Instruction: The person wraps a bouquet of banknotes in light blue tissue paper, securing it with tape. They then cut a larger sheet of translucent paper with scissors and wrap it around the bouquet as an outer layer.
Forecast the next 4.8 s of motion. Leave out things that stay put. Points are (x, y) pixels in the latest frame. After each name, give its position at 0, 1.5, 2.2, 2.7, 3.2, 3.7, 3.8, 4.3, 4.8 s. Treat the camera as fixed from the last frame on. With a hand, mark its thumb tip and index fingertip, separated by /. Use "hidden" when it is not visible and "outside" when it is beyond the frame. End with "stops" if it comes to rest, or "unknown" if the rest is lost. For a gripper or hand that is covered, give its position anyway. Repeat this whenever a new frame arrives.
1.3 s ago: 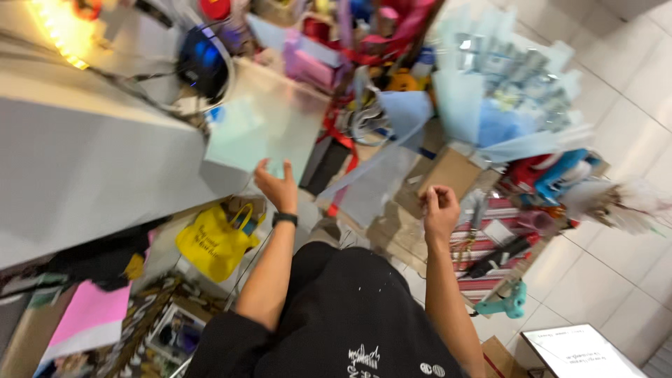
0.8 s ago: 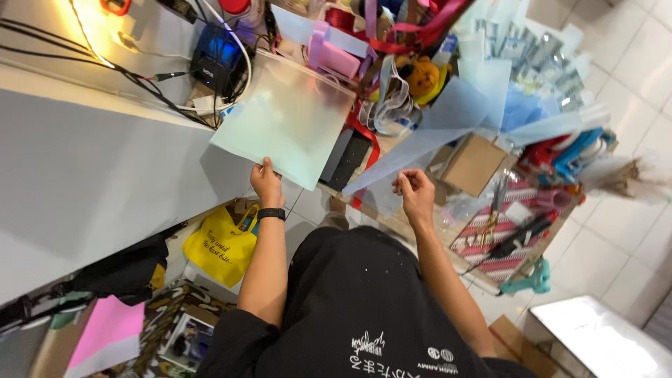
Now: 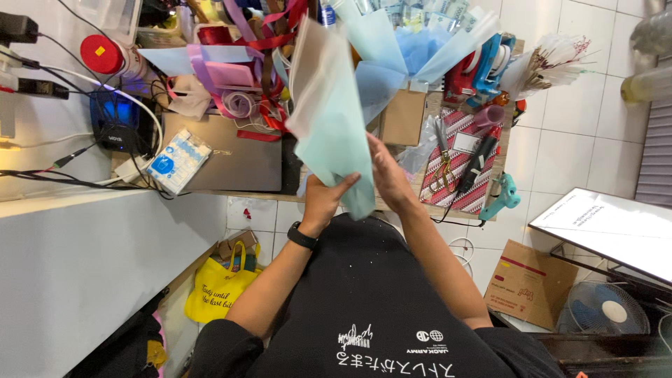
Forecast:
translucent mint wrapping sheet: (331, 121) (351, 131) (389, 144) (404, 135) (398, 150) (400, 157) (404, 158) (399, 166) (402, 174)
left hand: (360, 174)/(347, 161) (346, 165)/(359, 146) (376, 177)/(361, 164) (375, 173)/(364, 163) (372, 172)/(369, 165) (393, 187)/(377, 177) (397, 195)/(380, 184) (398, 209)/(385, 201) (404, 218)/(391, 209)
right hand: (377, 151)/(360, 127) (388, 183)/(376, 169) (412, 147)/(423, 132) (433, 148)/(451, 134) (412, 158)/(419, 147) (425, 170)/(438, 156) (437, 167)/(442, 159) (437, 174)/(445, 167) (439, 181)/(442, 172)

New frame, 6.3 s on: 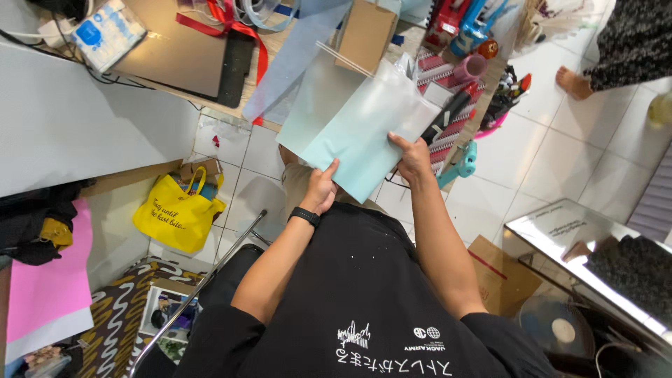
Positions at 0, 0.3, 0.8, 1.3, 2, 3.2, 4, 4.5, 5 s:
translucent mint wrapping sheet: (357, 124) (356, 121) (321, 115) (287, 34) (269, 62) (266, 65) (266, 87) (264, 90) (296, 120)
gold-handled scissors: (409, 105) (409, 105) (409, 105) (407, 104) (343, 165) (306, 174) (315, 152) (315, 157) (370, 132)
left hand: (338, 158)/(338, 154) (337, 157)/(339, 153) (299, 131)/(289, 122) (273, 85)/(266, 79) (291, 102)/(294, 104) (283, 101)/(288, 105) (288, 131)/(281, 127) (284, 136)/(275, 131) (270, 148)/(265, 137)
right hand: (386, 132)/(395, 125) (386, 132)/(395, 127) (416, 116)/(408, 121) (389, 134)/(405, 124) (344, 188)/(337, 176) (320, 188)/(300, 202) (341, 169)/(301, 177) (338, 174)/(315, 188) (391, 141)/(365, 139)

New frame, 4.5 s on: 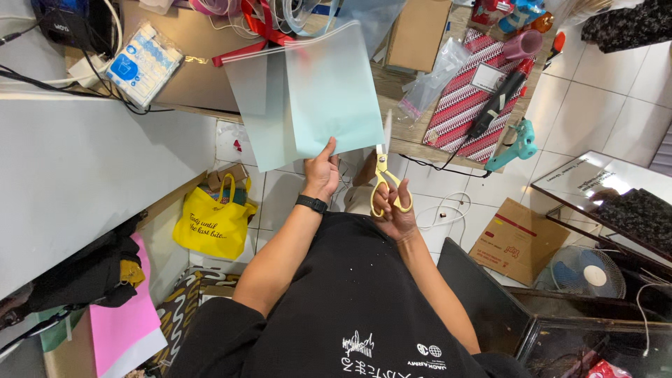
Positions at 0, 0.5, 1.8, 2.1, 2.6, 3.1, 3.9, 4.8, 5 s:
translucent mint wrapping sheet: (307, 97) (360, 130) (401, 126) (380, 116) (346, 115) (351, 122) (424, 81) (424, 79) (423, 75)
narrow translucent mint offcut: hidden hidden (479, 106) (442, 77) (457, 89) stops
gold-handled scissors: (382, 164) (443, 134) hidden hidden hidden hidden hidden hidden hidden
left hand: (333, 142)/(322, 137) (339, 163)/(329, 151) (420, 104)/(407, 99) (379, 104)/(370, 99) (335, 118)/(326, 104) (373, 109)/(380, 93) (418, 60)/(410, 58) (393, 44)/(394, 46) (384, 42)/(387, 46)
right hand: (409, 178)/(386, 195) (466, 140)/(441, 143) (438, 129)/(451, 81) (454, 95)/(455, 89) (467, 108)/(497, 95) (371, 132)/(381, 67) (463, 74)/(474, 52) (442, 88)/(459, 67) (438, 88)/(460, 66)

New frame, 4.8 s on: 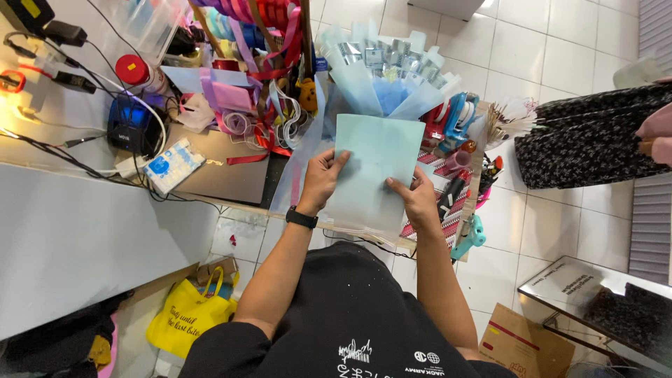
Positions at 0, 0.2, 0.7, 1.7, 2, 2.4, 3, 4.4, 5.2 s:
translucent mint wrapping sheet: (373, 173) (373, 171) (378, 161) (342, 177) (345, 168) (347, 165) (347, 149) (306, 83) (328, 99)
gold-handled scissors: hidden hidden hidden (409, 211) (410, 211) (406, 204) (430, 188) (386, 210) (405, 190)
left hand: (349, 150)/(351, 152) (345, 150)/(348, 153) (350, 163)/(353, 158) (320, 183)/(319, 188) (323, 177)/(324, 180) (328, 176)/(327, 177) (334, 163)/(334, 173) (284, 110)/(294, 111) (297, 127)/(309, 132)
right hand: (385, 179)/(397, 166) (383, 179)/(397, 165) (391, 167)/(406, 151) (401, 220)/(411, 218) (407, 220)/(412, 217) (404, 213)/(403, 212) (425, 197)/(426, 208) (413, 238)/(384, 247) (454, 213)/(400, 234)

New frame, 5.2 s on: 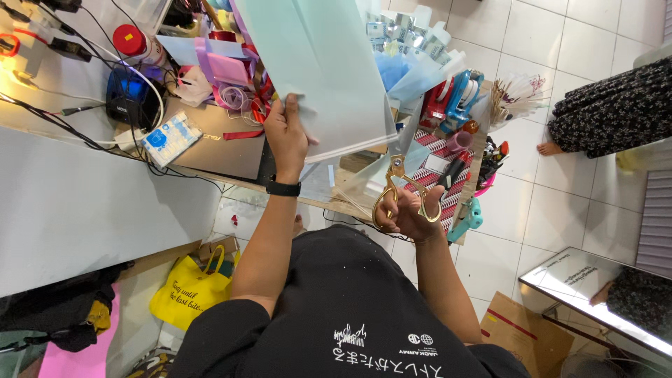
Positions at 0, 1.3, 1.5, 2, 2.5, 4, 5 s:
translucent mint wrapping sheet: (320, 68) (379, 143) (354, 141) (358, 151) (368, 158) (379, 133) (369, 157)
gold-handled scissors: (397, 166) (468, 135) (419, 173) (411, 187) stops
left hand: (287, 96)/(301, 104) (343, 148)/(345, 156) (325, 146)/(322, 157) (343, 152)/(340, 154) (354, 154)/(345, 152) (348, 131)/(353, 130) (342, 149)/(340, 150)
right hand: (448, 191)/(392, 211) (487, 152)/(450, 158) (408, 184)/(411, 181) (423, 161)/(403, 158) (388, 152)/(391, 154) (390, 146)/(392, 152) (415, 153)/(420, 158)

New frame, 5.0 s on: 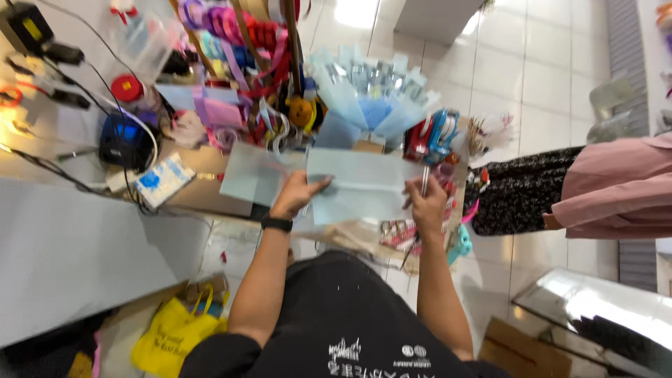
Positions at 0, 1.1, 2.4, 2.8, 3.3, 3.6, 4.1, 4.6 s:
translucent mint wrapping sheet: (362, 187) (402, 160) (425, 169) (418, 176) (373, 189) (369, 181) (353, 184) (372, 181)
banknote bouquet in light blue paper: (373, 100) (373, 100) (371, 99) (369, 117) (366, 123) stops
left hand: (336, 180)/(333, 181) (346, 139)/(346, 148) (376, 166)/(345, 147) (384, 190)/(348, 170) (339, 181)/(334, 184) (347, 171)/(344, 172) (347, 175)/(343, 177) (360, 166)/(358, 171)
right hand: (405, 181)/(410, 185) (442, 168)/(442, 169) (465, 184)/(463, 186) (448, 186)/(447, 188) (407, 183)/(408, 186) (406, 180)/(427, 168) (372, 182)/(384, 179) (409, 184)/(408, 177)

